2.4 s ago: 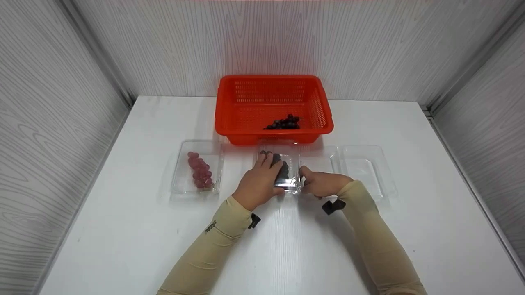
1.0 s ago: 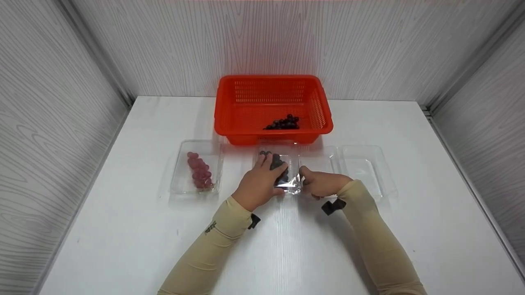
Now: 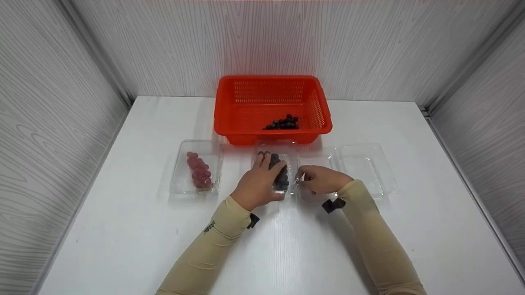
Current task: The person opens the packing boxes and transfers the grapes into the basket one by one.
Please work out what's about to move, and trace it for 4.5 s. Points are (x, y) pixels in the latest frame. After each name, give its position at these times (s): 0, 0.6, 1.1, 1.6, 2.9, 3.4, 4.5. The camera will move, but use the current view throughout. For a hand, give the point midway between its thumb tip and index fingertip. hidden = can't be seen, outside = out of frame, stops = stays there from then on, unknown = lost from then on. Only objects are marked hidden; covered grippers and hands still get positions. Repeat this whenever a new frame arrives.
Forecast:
left hand: (281, 174) (277, 171) (294, 174) (297, 172) (297, 165) (297, 169) (294, 174)

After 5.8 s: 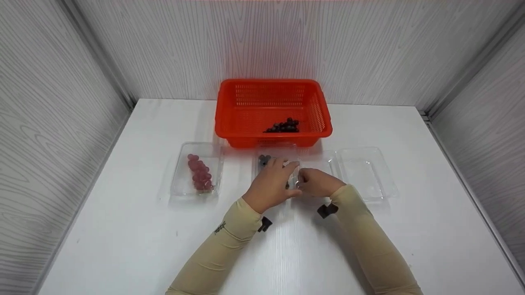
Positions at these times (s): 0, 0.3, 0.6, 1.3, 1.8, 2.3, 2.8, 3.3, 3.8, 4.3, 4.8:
clear plastic clamshell box: (274, 170) (276, 170) (278, 171) (281, 171) (283, 174) (281, 175) (282, 176) (283, 177) stops
left hand: (297, 175) (299, 175) (303, 174) (298, 175) (301, 176) (294, 172) (275, 164) (239, 162) (232, 167) (233, 170) (229, 171)
right hand: (298, 181) (297, 181) (297, 180) (301, 183) (304, 184) (304, 184) (307, 185) (308, 184) stops

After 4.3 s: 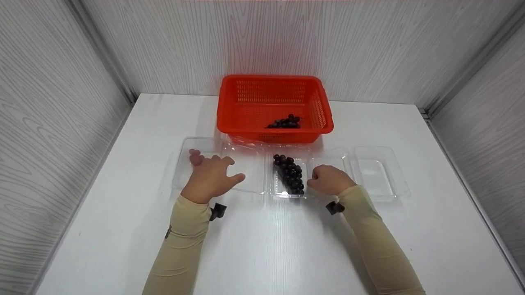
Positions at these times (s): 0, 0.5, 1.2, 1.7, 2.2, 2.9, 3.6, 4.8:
left hand: (234, 165) (231, 166) (265, 161) (277, 173) (276, 174) (276, 175) (274, 173) (279, 173)
right hand: (310, 180) (310, 177) (299, 166) (289, 173) (290, 174) (289, 174) (291, 164) (290, 161)

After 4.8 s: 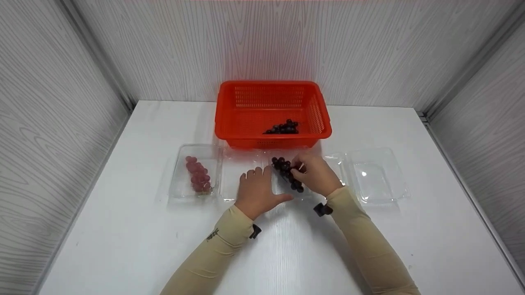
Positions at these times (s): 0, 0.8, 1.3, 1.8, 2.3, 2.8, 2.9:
bunch of dark grapes: (287, 173) (289, 170) (292, 171) (296, 152) (299, 130) (304, 118) (304, 117)
right hand: (289, 166) (290, 161) (296, 158) (306, 141) (309, 117) (308, 103) (307, 102)

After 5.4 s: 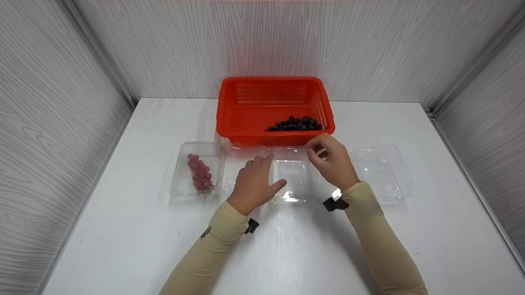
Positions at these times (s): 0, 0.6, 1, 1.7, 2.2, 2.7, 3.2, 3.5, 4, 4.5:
clear plastic clamshell box: (290, 175) (290, 175) (290, 175) (290, 175) (297, 175) (324, 177) (335, 179) (335, 180) (325, 177) (325, 177)
clear clamshell box of red grapes: (197, 170) (197, 170) (197, 170) (198, 171) (206, 171) (234, 171) (245, 172) (240, 172) (233, 171) (238, 171)
empty clear plastic clamshell box: (354, 175) (354, 175) (354, 175) (354, 175) (364, 178) (394, 181) (406, 181) (404, 181) (398, 180) (396, 180)
left hand: (275, 164) (277, 164) (270, 162) (202, 165) (209, 166) (236, 171) (252, 176) (248, 180) (240, 179) (245, 177)
right hand: (303, 145) (303, 149) (299, 152) (297, 163) (297, 166) (298, 166) (284, 170) (258, 181) stops

